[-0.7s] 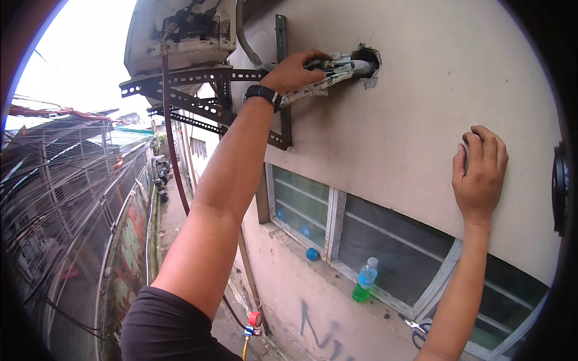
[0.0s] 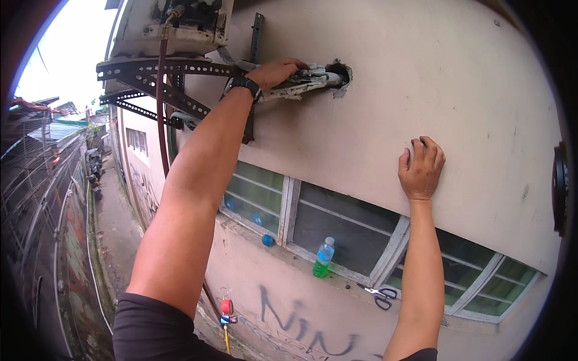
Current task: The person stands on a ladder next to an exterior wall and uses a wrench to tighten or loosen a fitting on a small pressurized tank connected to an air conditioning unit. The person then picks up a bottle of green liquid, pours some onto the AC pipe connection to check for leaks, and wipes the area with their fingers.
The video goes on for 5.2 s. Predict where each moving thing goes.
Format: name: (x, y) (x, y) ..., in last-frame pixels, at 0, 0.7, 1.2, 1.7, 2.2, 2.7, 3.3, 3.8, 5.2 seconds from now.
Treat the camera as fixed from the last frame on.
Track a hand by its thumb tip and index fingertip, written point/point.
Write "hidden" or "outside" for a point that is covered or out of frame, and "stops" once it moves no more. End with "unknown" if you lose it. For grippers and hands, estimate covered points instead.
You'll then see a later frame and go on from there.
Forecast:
plastic bottle of green liquid: (323, 257) (323, 257) (323, 257) (323, 257) (323, 257) (323, 257) (323, 257) (324, 258) (382, 214)
left hand: (295, 71)/(307, 69) (288, 83)/(309, 69) (292, 82)/(309, 67) (292, 82)/(310, 67) (292, 82)/(310, 66) (296, 82)/(314, 67) (298, 82)/(316, 67) (297, 81)/(314, 66) (304, 79)/(303, 52)
right hand: (410, 152)/(415, 141) (409, 153)/(415, 141) (410, 153)/(416, 141) (411, 155)/(417, 142) (411, 155)/(417, 142) (397, 191)/(409, 175) (326, 273)/(349, 260) (321, 264)/(344, 257) (378, 211)/(402, 199)

